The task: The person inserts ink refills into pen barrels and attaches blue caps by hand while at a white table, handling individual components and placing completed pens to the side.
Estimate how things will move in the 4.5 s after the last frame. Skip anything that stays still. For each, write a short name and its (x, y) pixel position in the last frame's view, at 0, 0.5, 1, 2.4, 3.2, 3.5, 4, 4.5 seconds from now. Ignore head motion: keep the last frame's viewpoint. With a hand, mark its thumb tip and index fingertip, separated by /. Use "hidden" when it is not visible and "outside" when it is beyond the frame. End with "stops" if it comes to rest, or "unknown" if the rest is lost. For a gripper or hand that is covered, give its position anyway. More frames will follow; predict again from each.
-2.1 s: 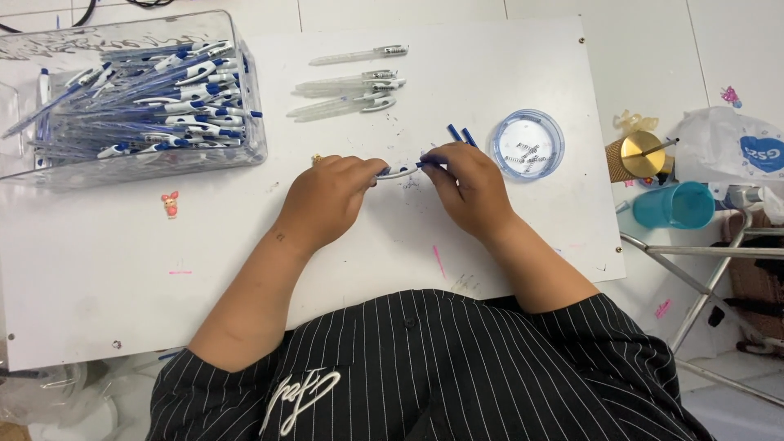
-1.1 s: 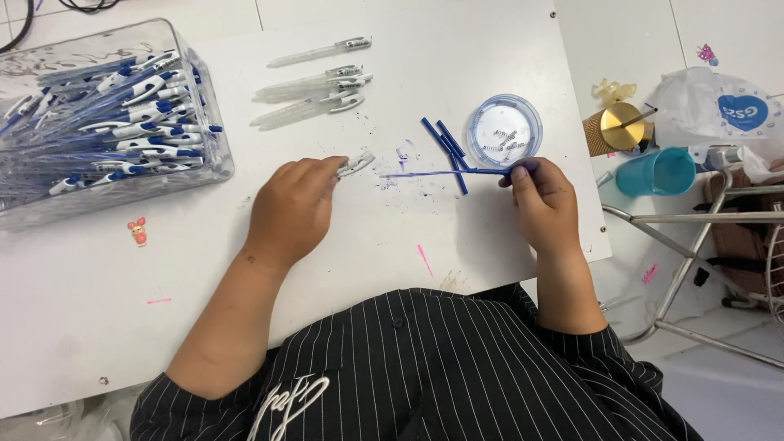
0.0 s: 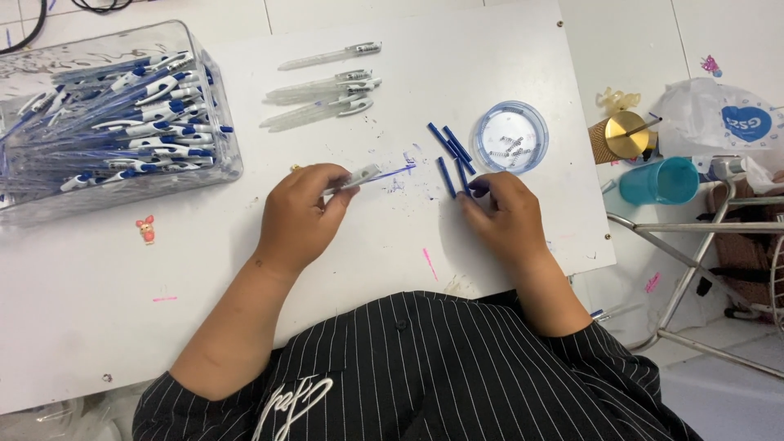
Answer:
clear pen barrel with white clip: (352, 180) (346, 185) (382, 193) (326, 148) stops
clear pen barrel with white clip: hidden hidden hidden hidden hidden hidden (312, 153) (367, 175)
thin blue ink refill: (390, 174) (378, 207) hidden (364, 197) stops
left hand: (345, 189)/(347, 178) (340, 194)/(344, 180) (349, 179)/(370, 177) (318, 119)/(308, 89) (70, 128)/(73, 115) (43, 110)/(47, 103) (282, 174)/(288, 163) (336, 188)/(343, 181)
right hand: (465, 199)/(473, 187) (419, 196)/(408, 189) (404, 160)/(381, 169) (498, 131)/(495, 120) (482, 140)/(477, 120) (482, 140)/(480, 126) (398, 184)/(401, 168) (416, 150)/(409, 158)

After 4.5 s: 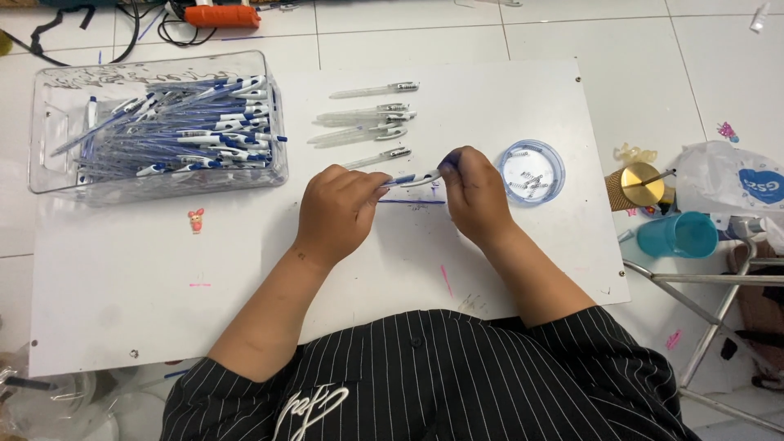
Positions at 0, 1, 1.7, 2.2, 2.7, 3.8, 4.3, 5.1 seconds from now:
clear pen barrel with white clip: (407, 180) (408, 179) (371, 161) (354, 167) (416, 191) (369, 172) stops
blue pen plunger tube: (436, 174) (450, 200) hidden hidden hidden (465, 193) (465, 193) hidden
left hand: (381, 185)/(387, 181) (375, 174)/(391, 169) (341, 175)/(343, 168) (348, 180)/(341, 185) (404, 214)/(403, 200) (314, 145)/(315, 149) (219, 122)/(223, 122) (401, 202)/(417, 201)
right hand: (450, 163)/(444, 170) (469, 194)/(462, 169) (437, 201)/(426, 193) (434, 211)/(429, 197) (438, 200)/(440, 189) (556, 165)/(561, 158) (540, 164)/(537, 160) (441, 200)/(436, 196)

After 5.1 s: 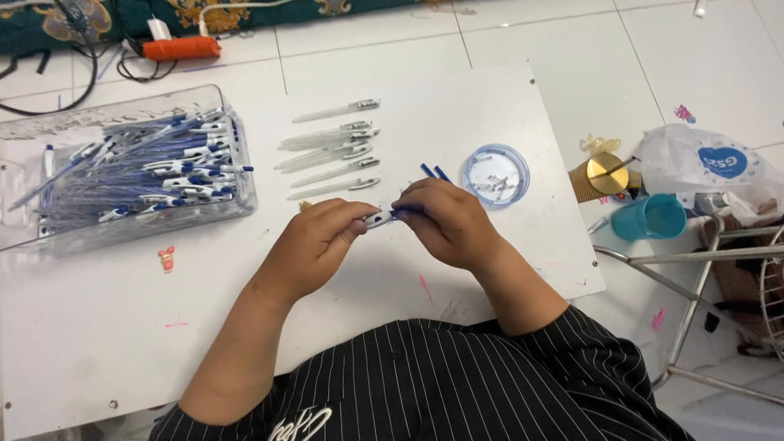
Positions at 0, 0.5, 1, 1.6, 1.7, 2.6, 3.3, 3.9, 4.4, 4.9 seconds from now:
clear pen barrel with white clip: (377, 219) (364, 208) (384, 206) (336, 201) (327, 200) (358, 191) (330, 204) (330, 204) (330, 204) hidden
clear pen barrel with white clip: hidden hidden hidden hidden hidden hidden hidden (244, 148) (391, 211) (361, 197)
blue pen plunger tube: (399, 213) (430, 188) (424, 209) (424, 209) (424, 209) (424, 209) (424, 209) (424, 209) hidden hidden
left hand: (361, 216)/(379, 213) (349, 216)/(358, 199) (359, 212)/(377, 202) (300, 212)/(325, 199) (293, 212)/(318, 198) (327, 207)/(347, 193) (130, 184)/(155, 161) (207, 167)/(220, 154) (362, 228)/(378, 204) (335, 215)/(348, 196)
right hand: (403, 209)/(396, 206) (463, 175)/(456, 186) (447, 199)/(443, 187) (418, 207)/(409, 197) (414, 205)/(406, 192) (484, 164)/(483, 151) (489, 175)/(489, 175) (473, 170)/(477, 156) (414, 196)/(408, 204) (490, 185)/(486, 190)

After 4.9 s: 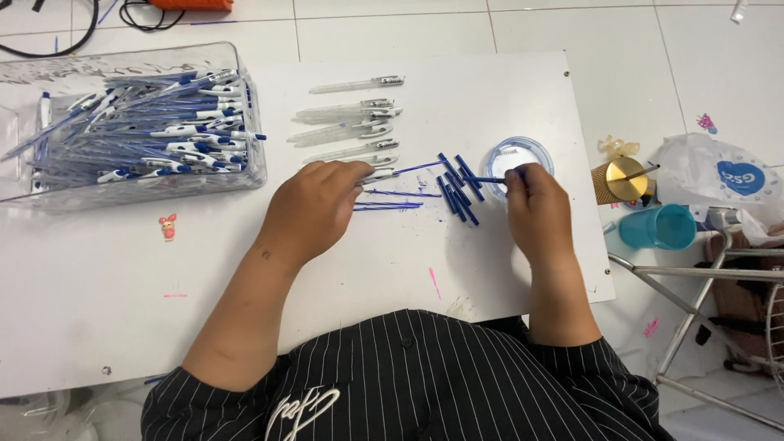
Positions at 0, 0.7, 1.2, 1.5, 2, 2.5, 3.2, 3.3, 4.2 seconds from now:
clear pen barrel with white clip: (377, 175) (366, 162) (410, 213) (374, 164) (347, 160) (347, 160) (347, 160) (347, 160) hidden
clear pen barrel with white clip: hidden hidden hidden hidden hidden hidden (413, 204) (413, 205) (394, 197)
thin blue ink refill: (419, 167) (412, 194) (404, 199) (399, 201) (399, 201) (399, 201) hidden hidden hidden
blue pen plunger tube: (486, 179) (457, 187) (437, 193) (437, 193) (437, 193) (437, 193) hidden hidden hidden
left hand: (350, 192)/(365, 172) (333, 172)/(348, 157) (409, 217)/(410, 223) (345, 171)/(360, 160) (188, 115)/(213, 83) (173, 102)/(179, 88) (385, 218)/(390, 205) (384, 218)/(391, 206) (361, 208)/(375, 195)
right hand: (514, 175)/(508, 180) (442, 198)/(431, 185) (421, 195)/(415, 225) (480, 173)/(481, 169) (506, 169)/(510, 151) (494, 168)/(509, 138) (455, 191)/(446, 193) (454, 187)/(446, 201) (451, 206)/(447, 169)

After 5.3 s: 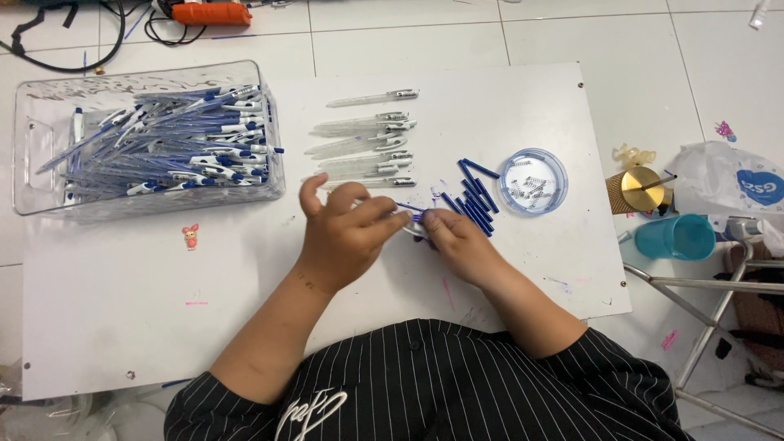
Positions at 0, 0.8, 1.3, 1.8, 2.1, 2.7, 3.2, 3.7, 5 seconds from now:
clear pen barrel with white clip: (412, 227) (355, 186) (355, 186) hidden hidden hidden hidden hidden hidden
clear pen barrel with white clip: hidden hidden (255, 103) (410, 186) (415, 195) (432, 198) (420, 192) (393, 176) (352, 173)
blue pen plunger tube: hidden hidden hidden (452, 184) (454, 186) (457, 189) (460, 192) (487, 179) hidden
left hand: (395, 213)/(401, 221) (206, 113)/(222, 88) (184, 142)/(214, 132) (362, 191)/(374, 181) (371, 195)/(381, 190) (384, 192)/(395, 192) (373, 190)/(378, 192) (353, 178)/(360, 183) (313, 182)/(319, 180)
right hand: (424, 213)/(418, 238) (530, 161)/(529, 156) (500, 170)/(498, 161) (457, 186)/(453, 183) (456, 193)/(446, 213) (476, 194)/(482, 216) (465, 196)/(456, 186) (504, 186)/(499, 172) (458, 205)/(450, 190)

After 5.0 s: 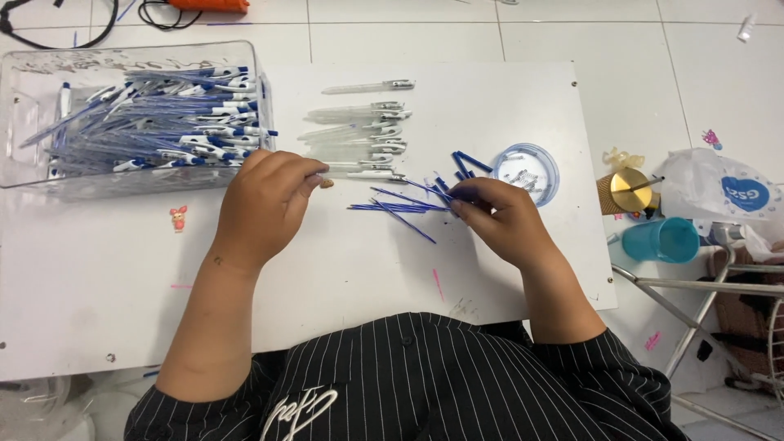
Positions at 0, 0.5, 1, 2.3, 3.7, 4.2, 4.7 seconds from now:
clear pen barrel with white clip: (355, 167) (394, 179) (380, 178) (364, 181) hidden hidden hidden
clear pen barrel with white clip: hidden hidden hidden hidden (421, 194) (387, 184) (365, 159)
thin blue ink refill: (426, 189) (416, 256) (416, 256) hidden hidden hidden hidden
blue pen plunger tube: hidden hidden hidden hidden (447, 185) (505, 178) (508, 179)
left hand: (316, 173)/(322, 172) (359, 176)/(365, 170) (348, 175)/(354, 160) (243, 130)/(246, 124) (398, 204)/(392, 207) (364, 190)/(360, 192) (347, 172)/(348, 180)
right hand: (459, 203)/(452, 188) (433, 186)/(425, 179) (525, 181)/(526, 164) (534, 171)/(534, 167) (458, 179)/(451, 188) (545, 165)/(526, 182) (544, 170)/(525, 184)

